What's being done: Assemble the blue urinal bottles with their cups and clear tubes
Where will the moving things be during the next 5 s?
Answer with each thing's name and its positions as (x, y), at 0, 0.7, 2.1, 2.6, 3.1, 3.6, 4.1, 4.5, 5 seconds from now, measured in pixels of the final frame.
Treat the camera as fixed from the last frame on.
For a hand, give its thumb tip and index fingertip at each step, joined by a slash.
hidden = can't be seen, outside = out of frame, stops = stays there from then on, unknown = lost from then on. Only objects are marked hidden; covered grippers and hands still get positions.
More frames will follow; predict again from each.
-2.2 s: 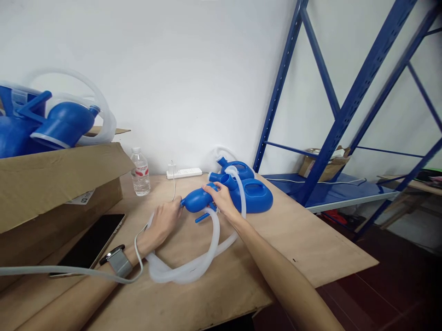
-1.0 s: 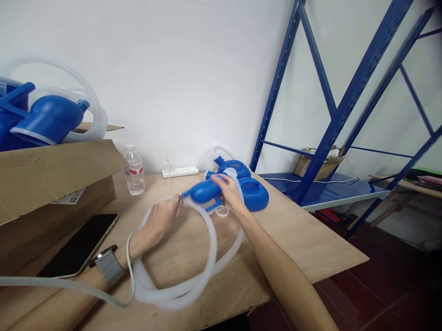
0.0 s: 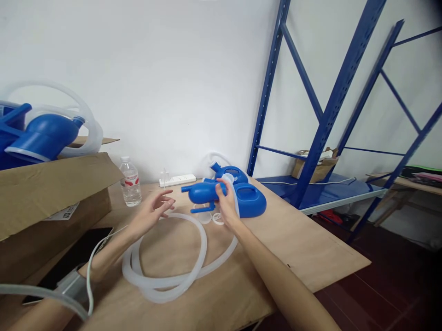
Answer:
blue urinal cup with handle: (204, 193) (183, 209) (172, 213) (170, 205) (177, 209) (174, 215) (178, 223) (177, 225) (170, 208)
left hand: (174, 201)/(173, 194) (175, 215)/(171, 209) (162, 213)/(162, 217) (157, 207)/(160, 208) (163, 210)/(165, 211) (178, 223)/(171, 207) (182, 238)/(174, 217) (179, 237)/(182, 217) (166, 212)/(163, 203)
right hand: (216, 183)/(214, 179) (197, 203)/(197, 192) (202, 207)/(203, 208) (194, 195)/(195, 199) (202, 191)/(193, 190) (196, 198)/(185, 196) (193, 200)/(181, 197) (193, 194)/(176, 197) (210, 187)/(205, 186)

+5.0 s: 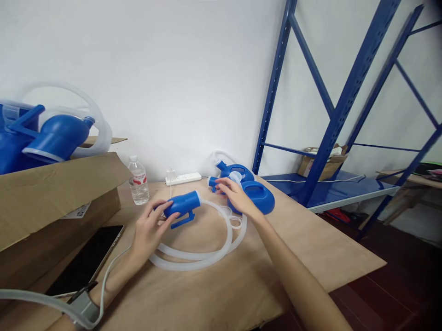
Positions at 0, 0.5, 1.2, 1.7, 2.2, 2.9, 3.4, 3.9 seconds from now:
blue urinal cup with handle: (181, 206) (196, 203) stops
long clear tube: (192, 264) (191, 254) (200, 255) (206, 252) (211, 251) (216, 262) stops
blue urinal bottle: (256, 198) (256, 198) (256, 198) (256, 198) (256, 198) (250, 201) (245, 205) (244, 205)
white plastic ring: (235, 222) (230, 220) (228, 206) (226, 194) (220, 188) (213, 181) (216, 183) hidden
left hand: (175, 210)/(172, 201) (178, 193)/(178, 193) (214, 210)/(218, 205) (221, 200)/(233, 182) (240, 200)/(242, 183) (214, 179)/(216, 182) (226, 191)/(219, 177) (224, 189)/(219, 177)
right hand: (218, 185)/(212, 184) (234, 225)/(228, 225) (243, 224)/(222, 211) (235, 199)/(222, 195) (236, 194)/(228, 197) (252, 190)/(252, 184) (249, 192)/(249, 186) (249, 194)/(249, 187)

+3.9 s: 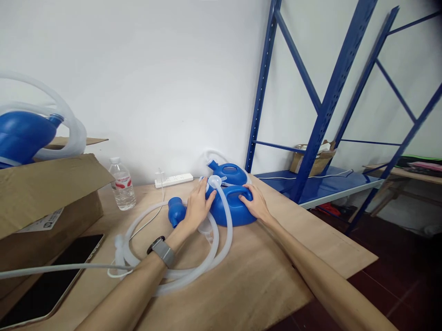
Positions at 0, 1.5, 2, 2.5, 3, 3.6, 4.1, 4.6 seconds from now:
blue urinal cup with handle: (177, 211) (177, 211) (177, 211) (177, 211) (177, 211) (173, 209) (183, 200) (192, 201)
blue urinal bottle: (233, 206) (235, 204) (242, 203) stops
clear round cup lid: (204, 227) (204, 227) (205, 225) (203, 198) (178, 192) (161, 197) (173, 185) (188, 183)
left hand: (214, 190)/(209, 177) (214, 194)/(205, 178) (197, 238)/(210, 221) (208, 201)/(208, 194) (187, 195)/(186, 186) (167, 194)/(163, 191) (177, 182)/(183, 185) (197, 183)/(196, 181)
right hand: (240, 194)/(241, 186) (243, 193)/(242, 186) (253, 191)/(251, 185) (252, 191)/(250, 185) (253, 191)/(252, 183) (172, 227)/(174, 199) (196, 215)/(179, 196) (196, 211)/(186, 194)

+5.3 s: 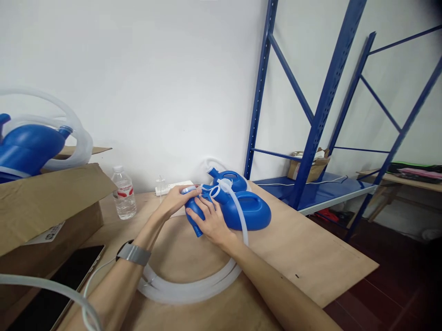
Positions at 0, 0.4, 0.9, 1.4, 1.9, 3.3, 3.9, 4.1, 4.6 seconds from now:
blue urinal cup with handle: (194, 213) (188, 209) (183, 218) (185, 224) stops
clear round cup lid: (189, 190) (187, 189) (184, 198) (188, 200) stops
left hand: (201, 190)/(201, 189) (194, 187)/(195, 185) (190, 207)/(192, 202) (204, 204)/(192, 207) (196, 206)/(194, 210) (193, 211)/(190, 211) (195, 206)/(193, 211) (198, 206)/(192, 212) (196, 206)/(191, 207)
right hand: (197, 215)/(186, 208) (198, 220)/(184, 209) (200, 201)/(192, 212) (199, 203)/(193, 210) (199, 202)/(190, 208) (192, 217)/(196, 214) (191, 213)/(194, 212) (192, 212)/(195, 210) (198, 209)/(200, 206)

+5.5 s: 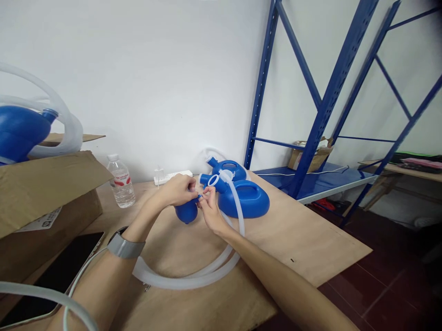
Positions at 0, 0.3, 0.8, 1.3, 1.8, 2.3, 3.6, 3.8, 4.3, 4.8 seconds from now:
blue urinal cup with handle: (186, 211) (187, 213) (183, 201) (162, 205) (139, 209) (133, 219) (132, 222) (131, 219) (130, 219) (136, 221)
long clear tube: (187, 282) (187, 282) (187, 282) (187, 282) (177, 290) (177, 301) (187, 261) (187, 257) (183, 258) (184, 252)
left hand: (196, 192)/(189, 193) (202, 191)/(190, 194) (191, 190)/(187, 180) unknown
right hand: (199, 196)/(203, 194) (199, 197)/(204, 193) (202, 186)/(198, 184) (200, 216)/(202, 207) (156, 280)/(166, 263) (178, 240)/(174, 233) (172, 231)/(172, 222) (174, 228)/(174, 222) (175, 226)/(175, 220) (176, 224)/(180, 225)

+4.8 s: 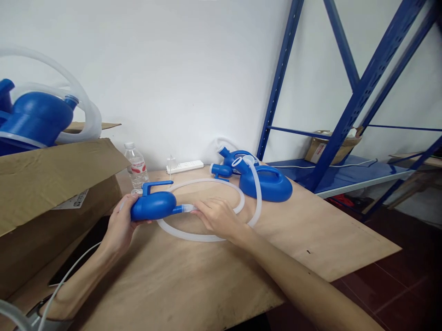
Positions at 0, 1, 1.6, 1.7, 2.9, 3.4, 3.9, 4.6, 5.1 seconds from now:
blue urinal cup with handle: (154, 206) (161, 212) (159, 208) (152, 202) (155, 204) (152, 204) (152, 204) (152, 203) (163, 212)
clear round cup lid: hidden (127, 215) (132, 209) (123, 205) (130, 208) (126, 207) (126, 208) (126, 207) (137, 217)
small metal hose clip: hidden hidden hidden hidden hidden hidden hidden (220, 194) (194, 208)
left hand: (141, 194)/(141, 197) (161, 210)/(143, 202) (157, 201)/(147, 197) (148, 195)/(140, 194) (155, 200)/(142, 197) (152, 200)/(140, 196) (151, 200)/(140, 196) (151, 200)/(139, 195) (162, 208)/(148, 203)
right hand: (191, 211)/(194, 212) (186, 220)/(189, 214) (189, 220)/(187, 204) (200, 210)/(198, 193) (204, 195)/(198, 198) (208, 203)/(190, 195) unknown

